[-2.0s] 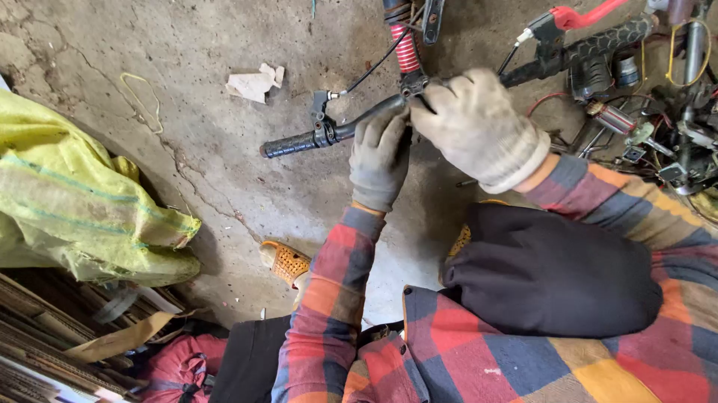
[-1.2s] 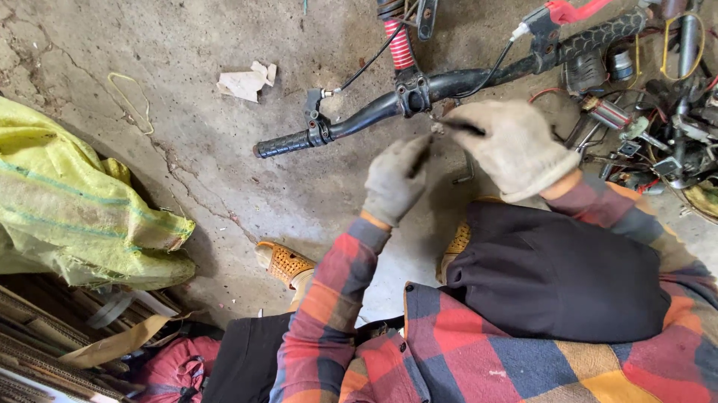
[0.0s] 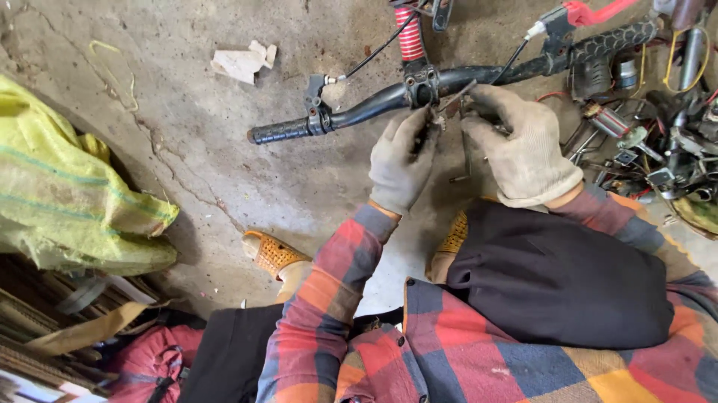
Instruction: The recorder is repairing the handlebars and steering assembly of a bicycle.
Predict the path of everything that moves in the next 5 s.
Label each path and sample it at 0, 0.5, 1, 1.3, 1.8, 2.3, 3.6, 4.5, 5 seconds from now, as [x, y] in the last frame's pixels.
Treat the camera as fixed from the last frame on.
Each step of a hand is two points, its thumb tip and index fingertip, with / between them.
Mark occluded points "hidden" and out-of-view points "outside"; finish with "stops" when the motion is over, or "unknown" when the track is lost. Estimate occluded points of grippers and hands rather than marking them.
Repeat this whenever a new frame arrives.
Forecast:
small silver hex key: [454, 97] [431, 111] [452, 104] [458, 104] [466, 105] hidden [435, 108] [427, 109] [423, 110]
left hand: [431, 133]/[426, 107] [411, 129]/[419, 104] [454, 156]/[456, 122] [406, 91]/[403, 37] [436, 133]/[432, 112] [405, 114]/[391, 86] [409, 126]/[402, 102] [419, 113]/[426, 100] [432, 111]/[436, 91]
right hand: [468, 123]/[472, 95] [428, 151]/[426, 127] [479, 107]/[476, 98] [434, 98]/[420, 87] [459, 137]/[459, 114] [422, 108]/[423, 67] [439, 138]/[431, 125] [436, 94]/[418, 85] [463, 129]/[468, 111]

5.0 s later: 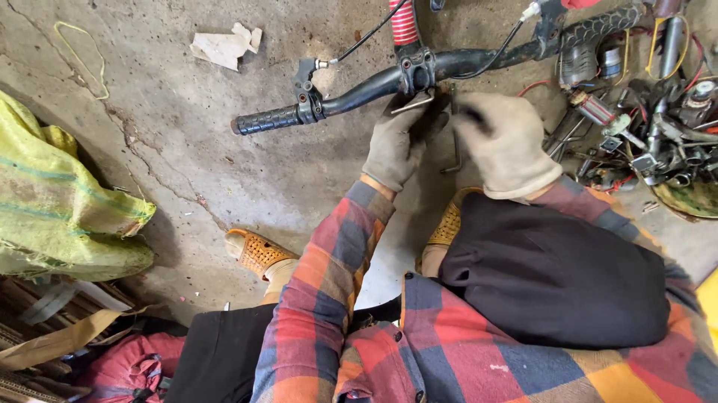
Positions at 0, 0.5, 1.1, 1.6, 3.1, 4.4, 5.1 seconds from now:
small silver hex key: [415, 104] [440, 108] hidden hidden [440, 77] [442, 96] [444, 95]
left hand: [424, 105]/[428, 86] [432, 159]/[422, 122] [415, 94]/[425, 89] [411, 128]/[414, 109] [418, 94]/[426, 88] [422, 96]/[428, 90] [423, 127]/[428, 110]
right hand: [456, 122]/[461, 104] [448, 129]/[439, 116] [462, 67]/[450, 48] [454, 95]/[452, 77] [449, 112]/[438, 87] [457, 113]/[455, 94] [411, 120]/[404, 108]

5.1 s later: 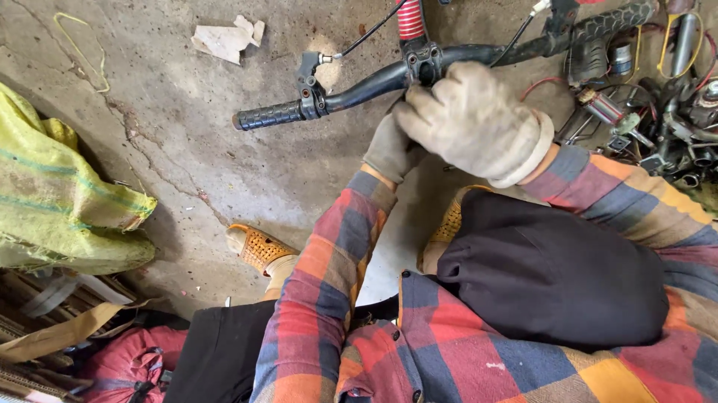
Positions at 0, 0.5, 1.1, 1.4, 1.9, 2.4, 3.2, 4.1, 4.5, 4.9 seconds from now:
small silver hex key: [451, 91] [452, 90] [453, 96] [453, 99] [454, 105] [449, 91] hidden hidden [451, 143] [463, 149]
left hand: [427, 123]/[431, 105] [424, 96]/[433, 86] [431, 127]/[435, 105] [421, 104]/[430, 91] [434, 94]/[439, 87] [437, 100]/[448, 88] [427, 94]/[436, 87] [448, 115]/[458, 105] [435, 127]/[435, 101] [446, 142]/[445, 115]
right hand: [418, 119]/[411, 107] [504, 113]/[498, 123] [421, 106]/[426, 84] [511, 103]/[508, 115] [477, 126]/[467, 122] [465, 98]/[459, 89] [455, 124]/[448, 123] [443, 109]/[444, 104] [463, 155]/[460, 140] [478, 165]/[470, 154]

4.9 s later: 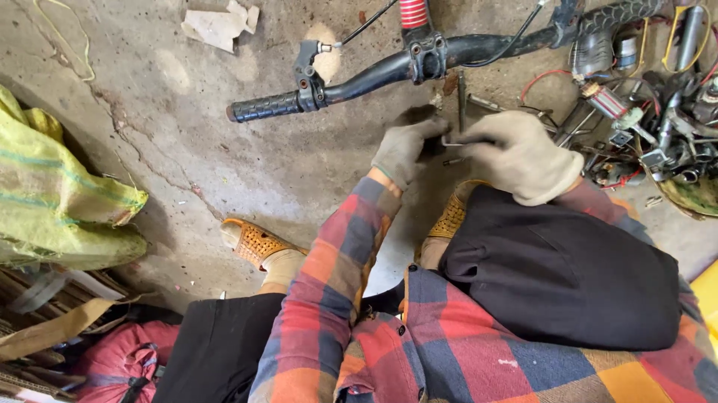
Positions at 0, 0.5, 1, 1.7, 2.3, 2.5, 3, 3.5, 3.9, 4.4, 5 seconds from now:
small silver hex key: [453, 143] [461, 152] [472, 171] [493, 123] [411, 132] [406, 119] [393, 89] [386, 79] [389, 73] [405, 90] [405, 88]
black bicycle handlebar: [425, 57] [425, 57] [425, 57] [425, 57] [425, 57] [420, 50] [456, 43] [458, 45] [454, 43] [437, 54] [410, 58]
left hand: [436, 137]/[434, 109] [451, 166]/[449, 145] [480, 191]/[479, 188] [455, 173]/[448, 148] [344, 100]/[347, 58] [342, 59]/[371, 31] [409, 29]/[420, 23] [402, 33]/[422, 8] [393, 36]/[416, 15] [395, 44]/[405, 42] [386, 49]/[396, 46]
right hand: [470, 160]/[462, 149] [472, 175]/[462, 163] [486, 173]/[483, 155] [511, 139]/[494, 128] [436, 165]/[410, 143] [370, 120]/[370, 109] [381, 97]/[384, 87] [373, 91]/[376, 86] [379, 77]/[380, 78] [393, 98]/[399, 89] [396, 93]/[399, 86]

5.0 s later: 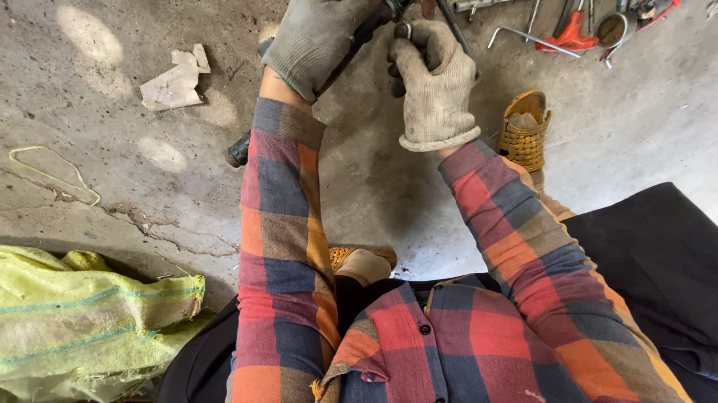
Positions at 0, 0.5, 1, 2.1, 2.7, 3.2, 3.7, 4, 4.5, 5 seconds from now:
small silver hex key: [407, 31] [415, 29] [419, 26] [397, 28] hidden hidden hidden hidden [459, 47] [450, 42]
black bicycle handlebar: [394, 6] [399, 6] [400, 6] [385, 6] [405, 9] [409, 6] [390, 9] stops
left hand: [366, 7]/outside [362, 11]/[367, 5] [325, 55]/[330, 50] outside [381, 4]/[381, 1] [382, 1]/outside [378, 30]/outside [379, 53]/[357, 29] [409, 62]/[390, 37] [409, 58]/[385, 43]
right hand: [400, 43]/[400, 34] [404, 44]/[406, 32] [407, 40]/[407, 30] [386, 37]/[384, 38] [405, 32]/[417, 34] [410, 37]/[402, 35] [418, 35]/[414, 28] [439, 41]/[429, 31] [457, 61]/[448, 59] [444, 61]/[436, 66]

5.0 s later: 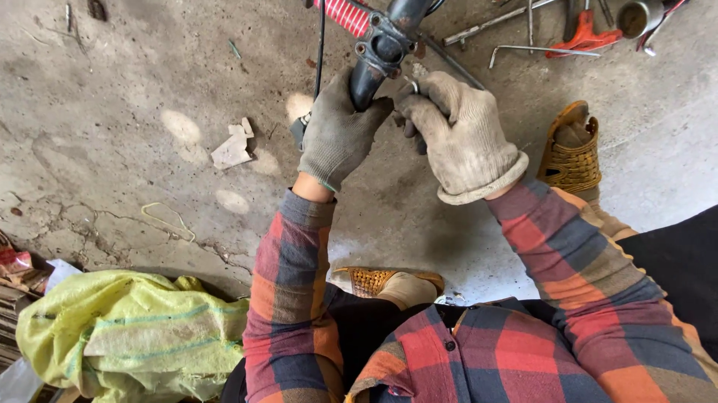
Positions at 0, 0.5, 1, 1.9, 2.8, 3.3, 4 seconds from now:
small silver hex key: [414, 86] [400, 88] [409, 81] [403, 77] stops
left hand: [390, 101]/[370, 90] [388, 103]/[368, 87] [391, 99]/[369, 79] [388, 96]/[367, 73] stops
right hand: [411, 104]/[406, 109] [400, 102]/[406, 98] [410, 93]/[409, 86] [422, 80]/[431, 76] [400, 95]/[404, 85] [389, 90]/[385, 87] [422, 85]/[433, 80]

